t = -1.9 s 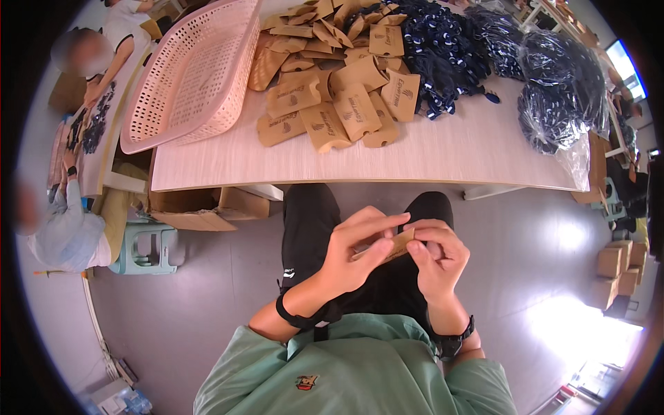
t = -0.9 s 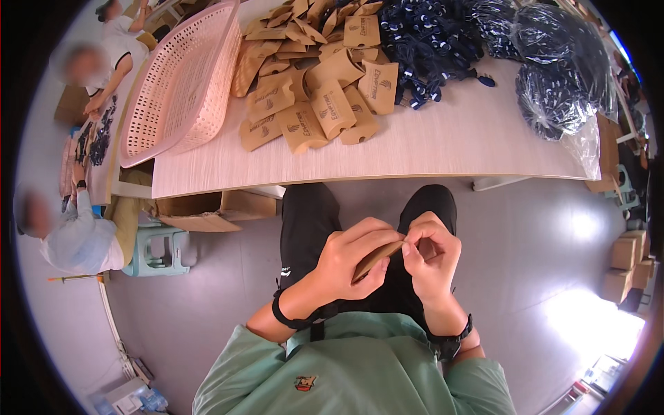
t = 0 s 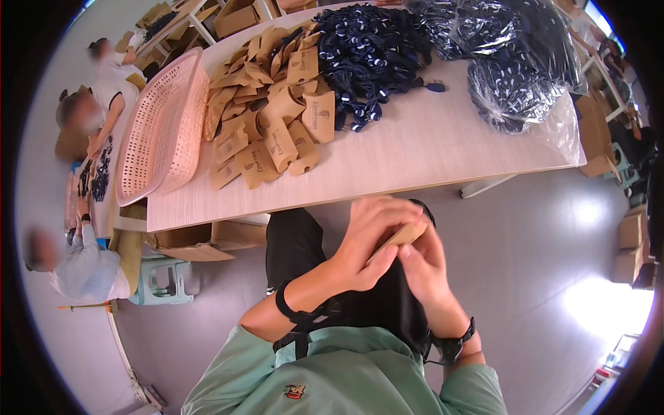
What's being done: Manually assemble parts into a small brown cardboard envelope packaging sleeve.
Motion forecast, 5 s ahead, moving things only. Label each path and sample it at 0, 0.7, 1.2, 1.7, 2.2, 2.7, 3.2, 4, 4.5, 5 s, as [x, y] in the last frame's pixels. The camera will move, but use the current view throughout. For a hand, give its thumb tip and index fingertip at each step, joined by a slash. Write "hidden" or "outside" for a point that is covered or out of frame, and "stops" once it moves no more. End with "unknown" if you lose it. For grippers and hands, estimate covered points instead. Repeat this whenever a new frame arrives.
brown cardboard pillow sleeve: [400, 239] hidden hidden [453, 120] stops
brown cardboard pillow sleeve: [320, 116] [320, 116] [292, 108] [287, 163] [261, 265] [278, 263] [227, 263] [290, 280] [303, 281] [306, 272]
coiled navy blue earphones: hidden hidden [399, 65] [476, 92] [371, 267] [333, 268] [316, 267] [314, 270] [313, 266] [327, 265]
left hand: [401, 252]/[414, 215] [329, 143]/[321, 119] [308, 130]/[307, 113] [286, 169]/[282, 154] [253, 255]/[262, 256] [263, 255]/[279, 225] [243, 281]/[248, 232] [299, 277]/[311, 266] [323, 286]/[326, 269] [318, 273]/[318, 262]
right hand: [400, 247]/[402, 220] [398, 80]/[406, 76] [389, 53]/[392, 56] [486, 91]/[478, 62] [370, 261]/[376, 263] [329, 264]/[321, 266] [313, 268]/[303, 269] [317, 268]/[303, 256] [311, 279]/[300, 261] [331, 271]/[333, 267]

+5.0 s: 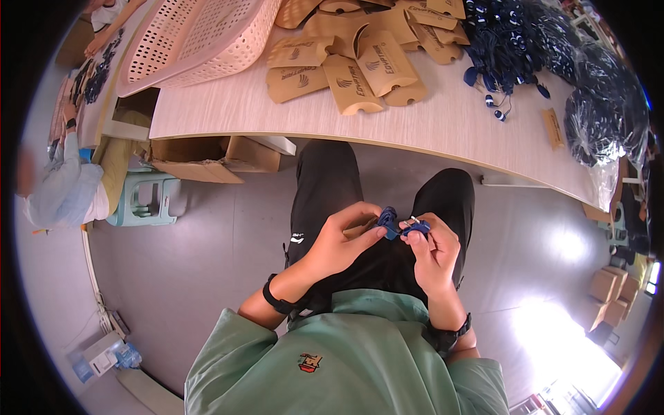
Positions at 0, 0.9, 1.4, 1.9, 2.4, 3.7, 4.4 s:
brown cardboard pillow sleeve: [369, 226] [367, 237] [385, 240] [394, 235] [388, 230] [399, 252] [403, 268]
coiled navy blue earphones: [397, 224] [394, 229] [406, 241] [415, 235] [412, 225] [458, 238] [456, 238]
left hand: [383, 231]/[383, 217] [384, 228]/[390, 223] [400, 243]/[405, 235] [408, 236]/[413, 228] [404, 231]/[409, 219] [417, 261]/[427, 243] [408, 245]/[426, 256]
right hand: [404, 232]/[405, 228] [529, 293]/[452, 317] [556, 332]/[531, 341] [557, 315]/[540, 312] [411, 239]/[416, 220] [496, 218]/[461, 232] [492, 216]/[457, 235]

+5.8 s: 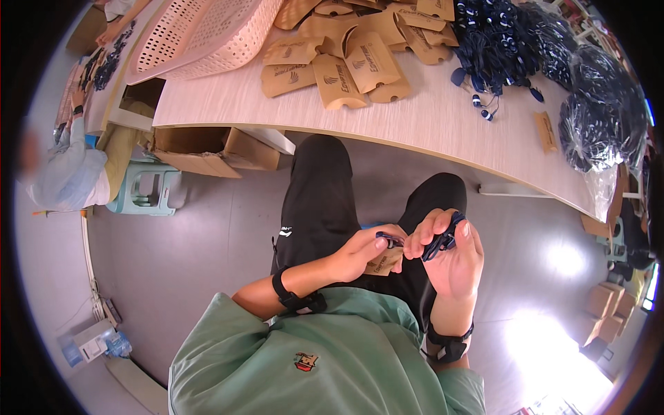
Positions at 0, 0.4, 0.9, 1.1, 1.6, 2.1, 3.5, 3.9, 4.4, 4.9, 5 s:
brown cardboard pillow sleeve: [384, 260] [383, 260] [384, 260] [384, 257] [383, 258] [381, 252] [431, 182] [440, 131] [448, 119] stops
coiled navy blue earphones: [440, 240] [439, 239] [431, 230] [423, 235] [396, 246] [396, 245] [449, 175] [447, 126] [452, 111] [444, 114] [451, 117]
left hand: [388, 245]/[408, 246] [382, 236]/[408, 248] [392, 243]/[407, 251] [400, 261]/[405, 257] [398, 269]/[405, 254] [398, 260]/[403, 243] [452, 204]/[457, 193] [463, 155]/[476, 136] [463, 137]/[475, 130] [458, 140]/[465, 135] [458, 140]/[467, 135]
right hand: [472, 220]/[436, 232] [469, 222]/[433, 232] [454, 216]/[421, 219] [447, 218]/[413, 221] [400, 240]/[386, 236] [394, 245]/[384, 235] [456, 173]/[446, 147] [455, 137]/[440, 112] [459, 127]/[460, 109] [456, 130]/[456, 115] [456, 129]/[457, 114]

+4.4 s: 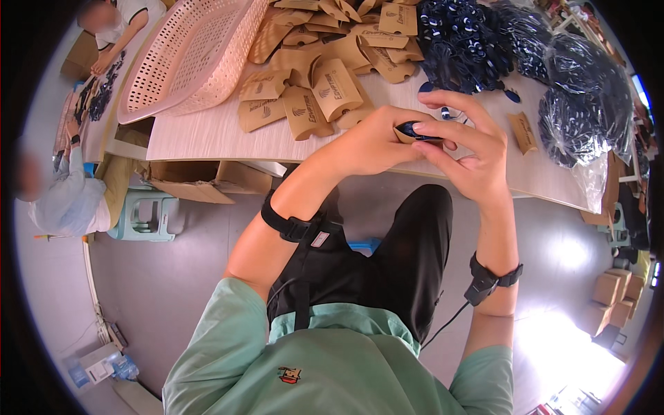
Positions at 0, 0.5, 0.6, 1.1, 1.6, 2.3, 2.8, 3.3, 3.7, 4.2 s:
brown cardboard pillow sleeve: [414, 136] [411, 140] [414, 140] [415, 138] [413, 130] [415, 114] [420, 106] [420, 103] [420, 107] [417, 168]
coiled navy blue earphones: [414, 129] [406, 133] [413, 136] [410, 131] [414, 124] [416, 112] hidden hidden hidden hidden
left hand: [430, 152]/[443, 144] [426, 155]/[434, 149] [427, 155]/[435, 149] [425, 154]/[436, 146] [423, 147]/[440, 130] [425, 139]/[429, 104] [419, 121]/[421, 95] [413, 104]/[421, 82] [406, 109]/[423, 89] [413, 182]/[426, 143]
right hand: [424, 143]/[421, 126] [421, 147]/[417, 133] [420, 146]/[417, 132] [420, 146]/[426, 134] [423, 138]/[432, 126] [413, 130]/[429, 107] [431, 106]/[425, 100] [428, 101]/[419, 96] [431, 109]/[415, 96] [421, 184]/[448, 125]

